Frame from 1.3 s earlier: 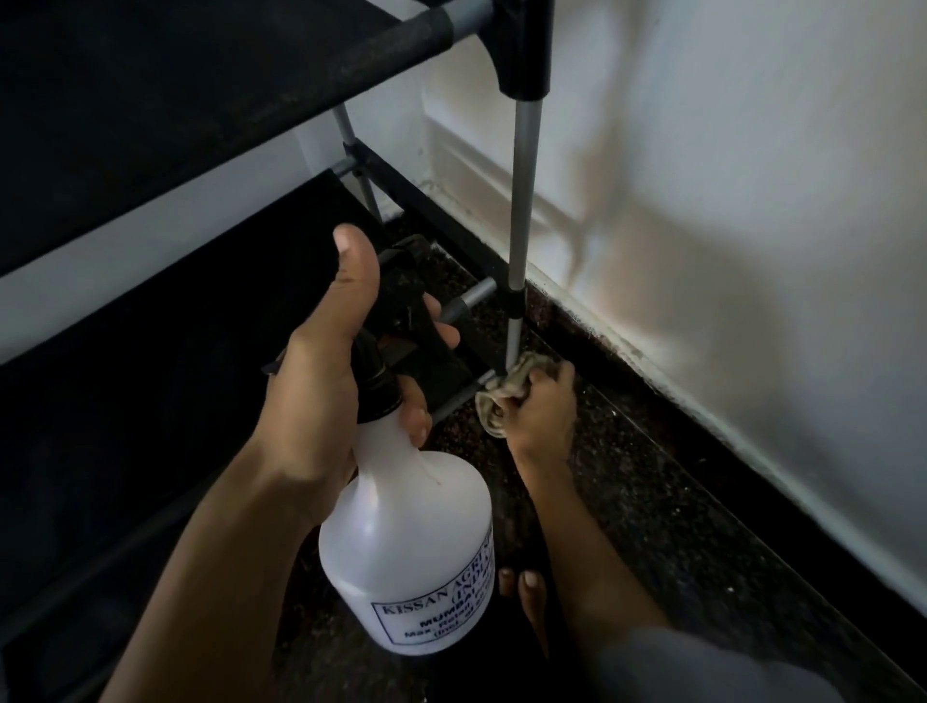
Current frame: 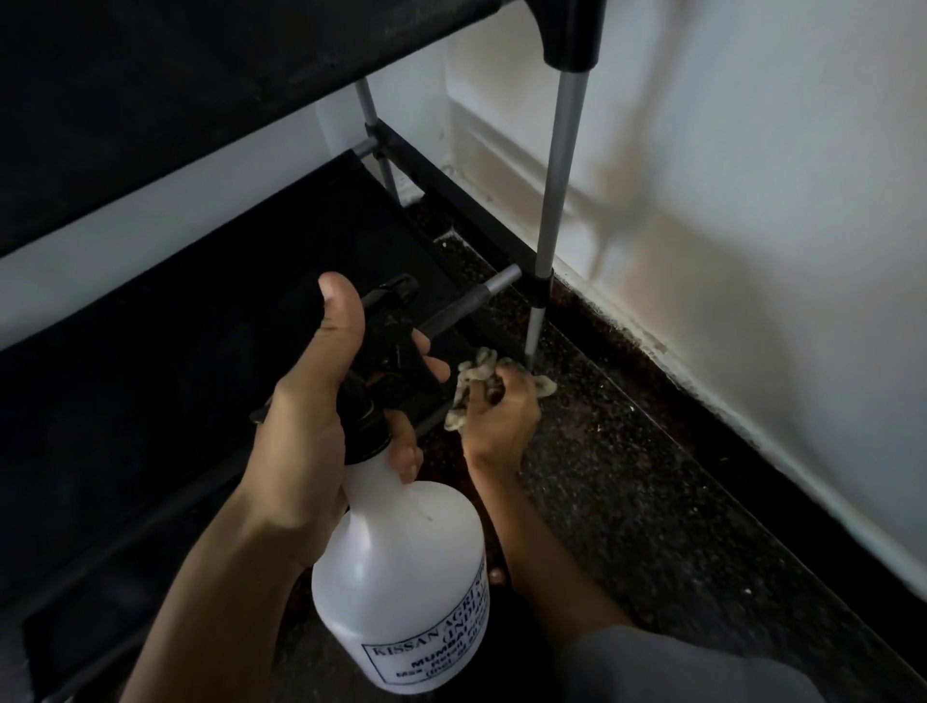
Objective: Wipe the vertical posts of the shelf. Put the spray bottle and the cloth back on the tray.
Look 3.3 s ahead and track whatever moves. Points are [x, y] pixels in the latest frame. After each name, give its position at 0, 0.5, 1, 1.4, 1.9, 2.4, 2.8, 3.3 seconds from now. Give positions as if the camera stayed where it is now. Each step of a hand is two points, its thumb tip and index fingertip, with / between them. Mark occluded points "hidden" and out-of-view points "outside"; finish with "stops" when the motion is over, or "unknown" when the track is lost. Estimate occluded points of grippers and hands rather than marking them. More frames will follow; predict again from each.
white spray bottle with black nozzle: [397, 545] outside hidden hidden hidden hidden hidden hidden
crumpled olive-brown cloth: [484, 383] [397, 454] [412, 567] hidden hidden hidden hidden outside
left hand: [339, 280]/[445, 359] outside/[304, 365] unknown
right hand: [475, 378]/[485, 368] [380, 482]/[383, 454] [306, 625]/[299, 401] unknown

